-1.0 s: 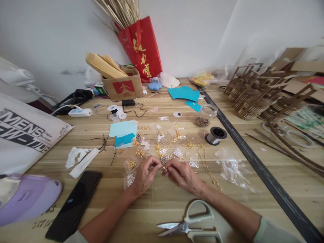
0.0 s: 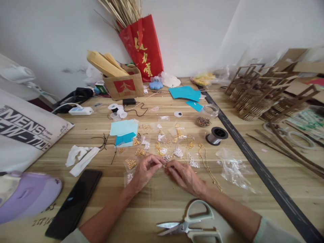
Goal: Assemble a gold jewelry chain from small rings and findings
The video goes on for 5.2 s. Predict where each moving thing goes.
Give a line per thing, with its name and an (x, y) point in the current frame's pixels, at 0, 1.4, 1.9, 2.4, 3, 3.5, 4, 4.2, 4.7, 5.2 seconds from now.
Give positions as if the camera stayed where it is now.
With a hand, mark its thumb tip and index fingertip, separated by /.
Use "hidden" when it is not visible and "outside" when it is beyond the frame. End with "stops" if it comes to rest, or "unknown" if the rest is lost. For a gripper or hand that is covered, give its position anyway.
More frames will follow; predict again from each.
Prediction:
left hand: (162, 165)/(160, 167) (162, 164)/(160, 165) (163, 165)/(162, 166) (165, 168)/(163, 170) (164, 166)/(162, 169) (165, 165)/(163, 169) (165, 163)/(162, 167) (164, 164)/(163, 167) (163, 163)/(165, 168) (167, 173)/(164, 168)

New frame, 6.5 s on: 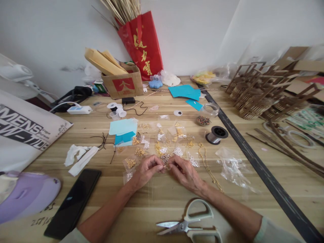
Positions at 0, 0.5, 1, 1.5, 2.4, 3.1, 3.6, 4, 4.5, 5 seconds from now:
left hand: (163, 166)/(162, 169) (163, 166)/(162, 169) (163, 167)/(161, 169) (163, 166)/(162, 169) (163, 164)/(162, 167) (164, 166)/(162, 168) (164, 165)/(162, 167) (166, 174)/(165, 166) (165, 169)/(163, 167) (165, 171)/(163, 170)

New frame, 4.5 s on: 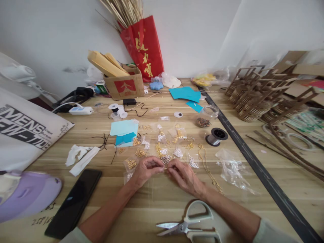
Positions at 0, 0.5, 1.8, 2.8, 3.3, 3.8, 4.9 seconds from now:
left hand: (165, 170)/(163, 167) (165, 172)/(164, 171) (165, 171)/(164, 173) (165, 174)/(167, 176) (166, 174)/(167, 176) (163, 168)/(164, 170) (165, 173)/(165, 175)

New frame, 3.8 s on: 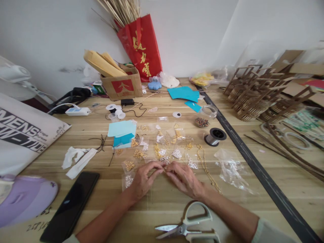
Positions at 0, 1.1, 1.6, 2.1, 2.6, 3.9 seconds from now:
left hand: (161, 170)/(163, 171) (164, 174)/(163, 177) (164, 171)/(163, 175) (167, 171)/(164, 176) (168, 176)/(163, 178) (162, 168)/(161, 172)

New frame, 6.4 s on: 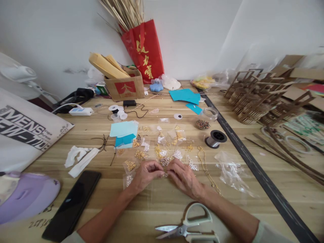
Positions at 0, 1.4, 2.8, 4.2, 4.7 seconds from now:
right hand: (169, 172)/(164, 173) (168, 174)/(163, 173) (165, 176)/(165, 181) (166, 176)/(166, 181) (166, 178)/(163, 182)

